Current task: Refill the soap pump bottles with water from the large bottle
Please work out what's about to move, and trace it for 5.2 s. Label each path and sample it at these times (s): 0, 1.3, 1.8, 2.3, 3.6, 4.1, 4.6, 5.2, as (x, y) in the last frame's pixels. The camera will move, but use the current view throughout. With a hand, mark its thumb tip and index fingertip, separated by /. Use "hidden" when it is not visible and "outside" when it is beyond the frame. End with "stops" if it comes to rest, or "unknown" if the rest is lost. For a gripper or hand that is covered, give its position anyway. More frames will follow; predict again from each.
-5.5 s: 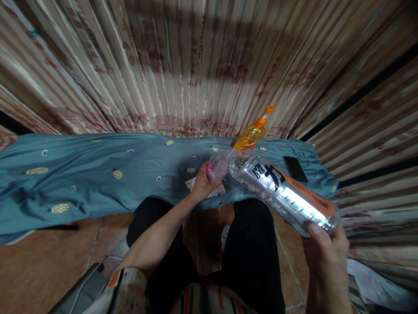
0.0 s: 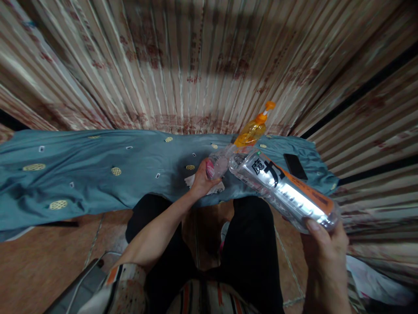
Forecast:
large clear bottle with silver and orange label: (287, 190) hidden (271, 185) (278, 189) (276, 196) (277, 196) (278, 195) (281, 195)

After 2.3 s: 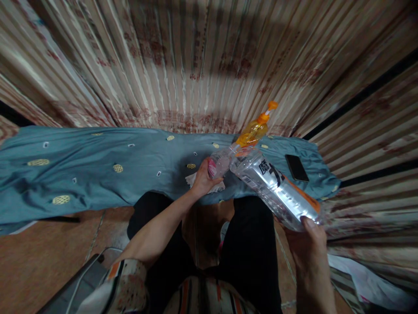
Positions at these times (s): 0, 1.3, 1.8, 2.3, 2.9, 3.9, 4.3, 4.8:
right hand: (301, 215)/(299, 196) (284, 230)/(297, 211) (286, 231)/(303, 209) (286, 230)/(306, 208) (287, 230)/(305, 210) (288, 229)/(308, 207) stops

